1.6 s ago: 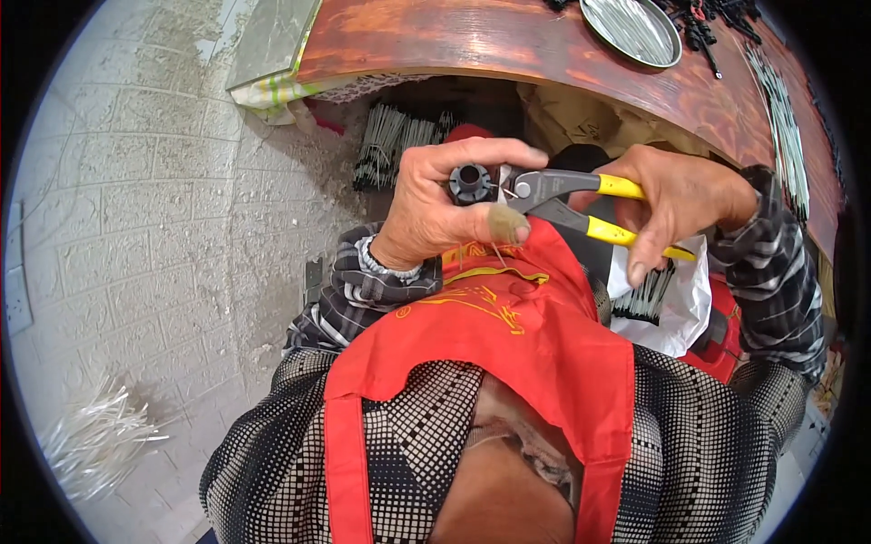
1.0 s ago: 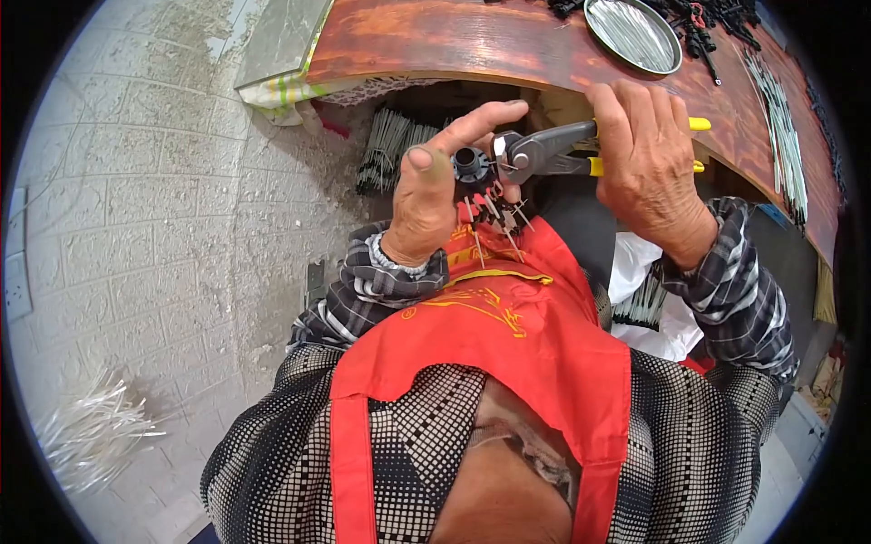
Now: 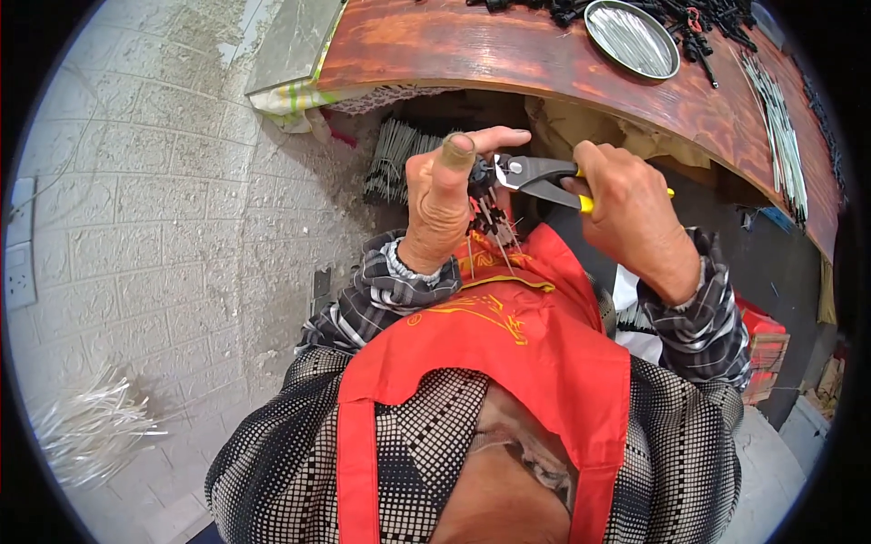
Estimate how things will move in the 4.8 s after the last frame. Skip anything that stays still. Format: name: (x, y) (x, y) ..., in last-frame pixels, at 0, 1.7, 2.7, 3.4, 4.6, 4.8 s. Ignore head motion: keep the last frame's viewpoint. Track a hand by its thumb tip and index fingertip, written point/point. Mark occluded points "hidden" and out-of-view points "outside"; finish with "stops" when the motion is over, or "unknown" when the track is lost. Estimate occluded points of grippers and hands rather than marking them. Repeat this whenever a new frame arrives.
yellow-handled cutting pliers: (565, 182) (522, 154) (497, 130) (470, 146) (560, 153) (566, 160)
folding umbrella frame with white ribs and black hub: (487, 204) (459, 187) (465, 184) (484, 196) (474, 184) (476, 191)
left hand: (455, 124)/(518, 140) (421, 174)/(467, 92) (493, 173)/(476, 142) (495, 164)/(480, 140) (505, 182)/(492, 137) (507, 191)/(501, 128)
right hand: (580, 185)/(591, 175) (484, 207)/(495, 189) (481, 161)/(485, 134) (476, 144)/(476, 112) (589, 149)/(570, 102) (597, 152)/(575, 113)

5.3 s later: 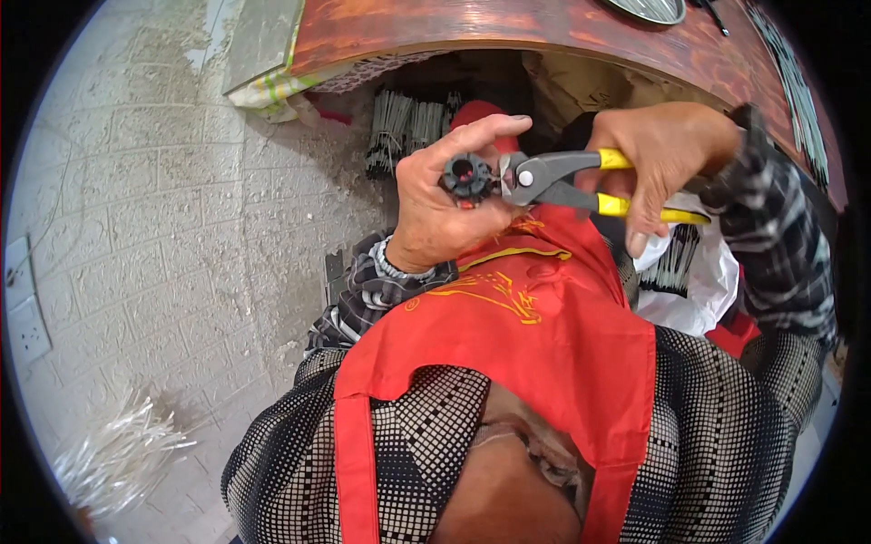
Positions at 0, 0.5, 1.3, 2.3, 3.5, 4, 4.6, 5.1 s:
yellow-handled cutting pliers: (588, 182) (586, 136) (593, 143) (600, 165) (600, 174) (594, 177) (593, 165) (585, 161)
folding umbrella frame with white ribs and black hub: (472, 188) (469, 175) (483, 173) (488, 181) (494, 193) stops
left hand: (507, 197)/(523, 130) (519, 183)/(518, 114) (520, 181)/(537, 121) (522, 192)/(541, 135) (416, 204)/(518, 104) (388, 186)/(527, 118) (390, 185)/(524, 118) (396, 177)/(527, 125)
right hand: (633, 240)/(597, 195) (641, 161)/(597, 97) (649, 155)/(604, 83) (654, 205)/(622, 134) (651, 162)/(648, 149) (637, 173)/(632, 158) (640, 168)/(628, 144) (647, 153)/(607, 101)

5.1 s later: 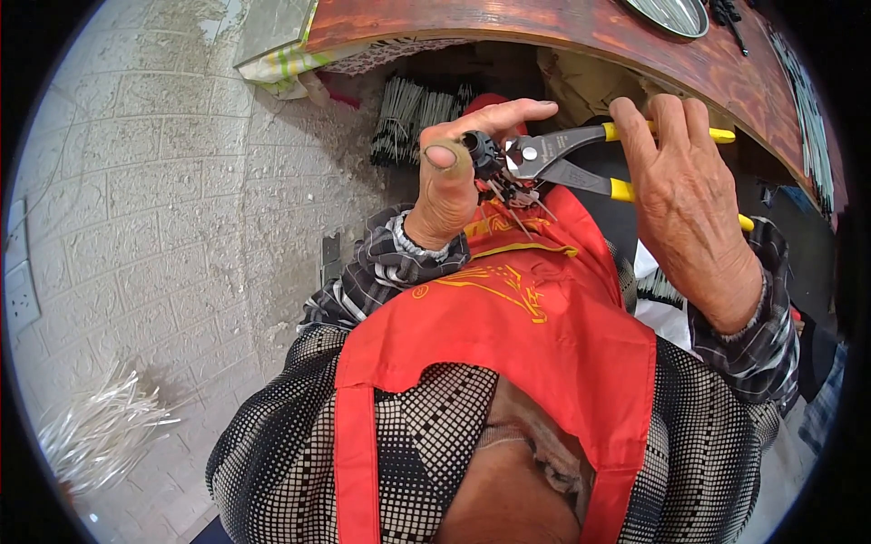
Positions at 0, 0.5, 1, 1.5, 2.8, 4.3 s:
yellow-handled cutting pliers: (599, 159) (599, 150) (599, 156) (599, 159) (560, 12) (504, 21)
folding umbrella frame with white ribs and black hub: (501, 180) (503, 181) (503, 178) (502, 179) (449, 158) (406, 262)
left hand: (412, 154)/(544, 118) (416, 149)/(548, 119) (419, 147)/(544, 118) (416, 161)/(536, 121) (342, 117)/(450, 56) (344, 277)/(410, 112)
right hand: (660, 158)/(627, 102) (661, 142)/(623, 83) (653, 139)/(634, 100) (630, 151)/(640, 143) (562, 36)/(593, 20) outside

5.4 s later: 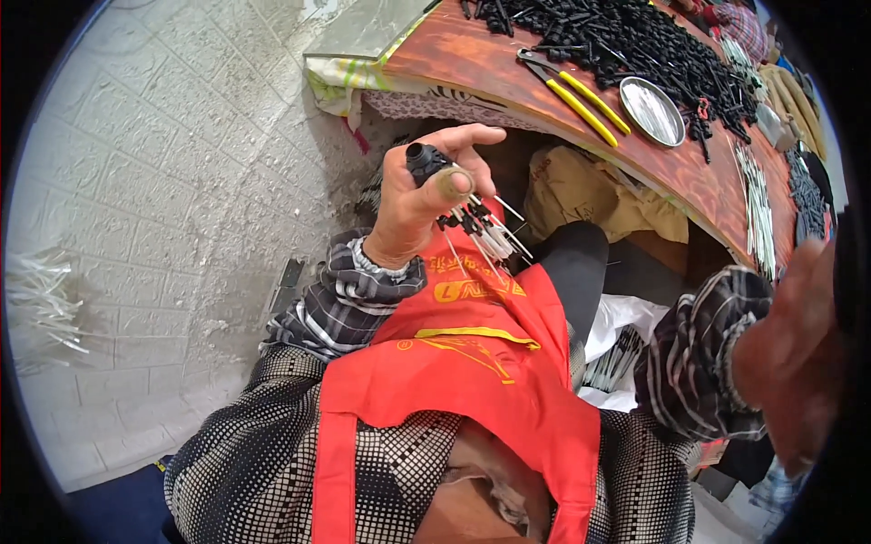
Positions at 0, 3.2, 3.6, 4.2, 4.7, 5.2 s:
folding umbrella frame with white ribs and black hub: (470, 214) (479, 136) (441, 67) (471, 147) (599, 182) (535, 161)
left hand: (463, 183)/(491, 134) (378, 96)/(482, 114) outside/(406, 16) (243, 76)/(295, 74) (415, 157)/(425, 150) (541, 213)/(518, 151)

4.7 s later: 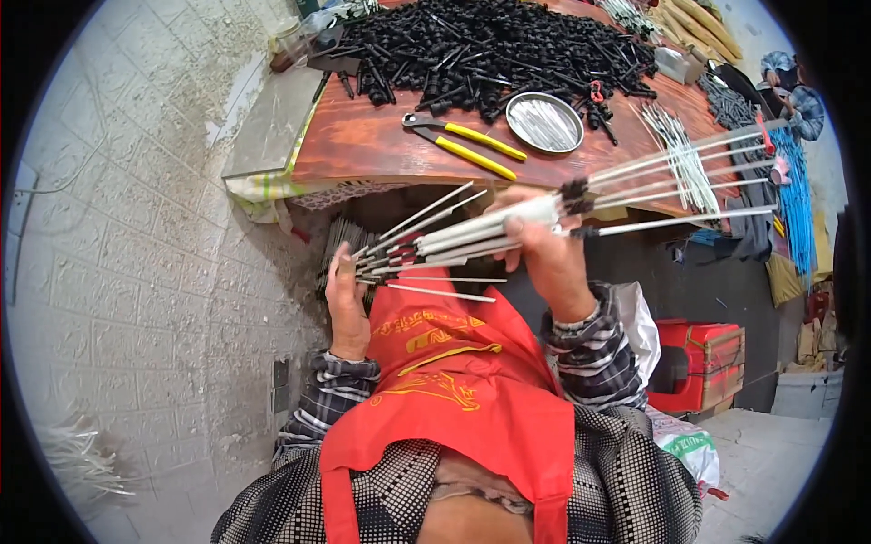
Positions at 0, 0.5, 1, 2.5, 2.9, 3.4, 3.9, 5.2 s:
folding umbrella frame with white ribs and black hub: (504, 224) (440, 230) (397, 256) (401, 291) (405, 296) (403, 306) (402, 304) (397, 294)
left hand: (340, 261)/(348, 244) (459, 275)/(423, 223) (401, 280)/(389, 242) (396, 311)/(401, 288) (392, 310)/(399, 292) (386, 297)/(395, 269) (376, 292)/(395, 272) (357, 273)/(385, 279)
right hand: (506, 227)/(495, 196) (419, 247)/(431, 229) (421, 283)/(409, 248) (413, 295)/(415, 281) (419, 308)/(418, 290) (412, 321)/(417, 298) (421, 321)/(421, 302) (424, 309)/(424, 288)

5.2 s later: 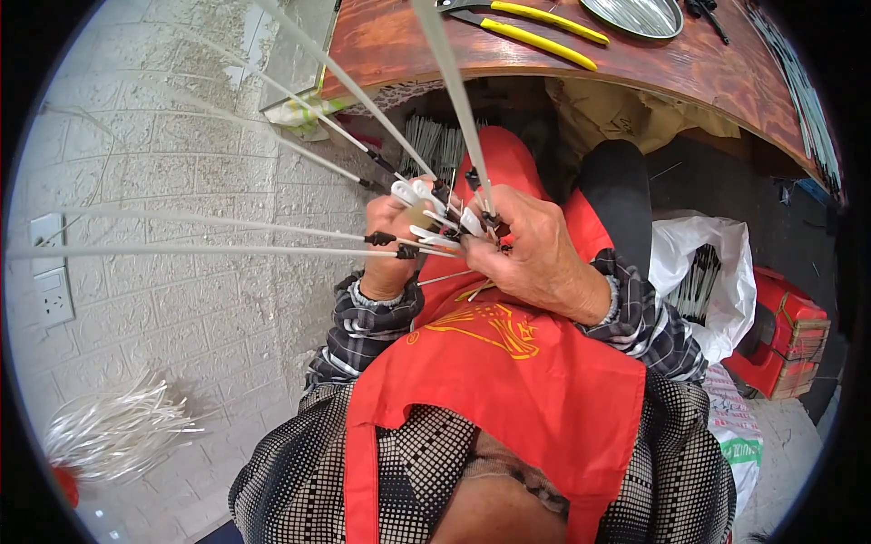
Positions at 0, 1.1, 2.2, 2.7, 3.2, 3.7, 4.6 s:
folding umbrella frame with white ribs and black hub: (446, 220) (449, 224) (456, 241) (455, 246) (462, 245) (460, 239) (462, 220)
left hand: (394, 199)/(437, 199) (440, 196)/(446, 190) (452, 266)/(454, 218) (454, 282)/(458, 239) (460, 276)/(457, 239) (468, 260)/(464, 233) (449, 209)/(464, 200)
right hand: (482, 238)/(480, 213) (479, 247)/(478, 220) (483, 253)/(471, 219) (482, 250)/(484, 229) (484, 240)/(492, 222) (484, 247)/(489, 223) (507, 229)/(484, 199)

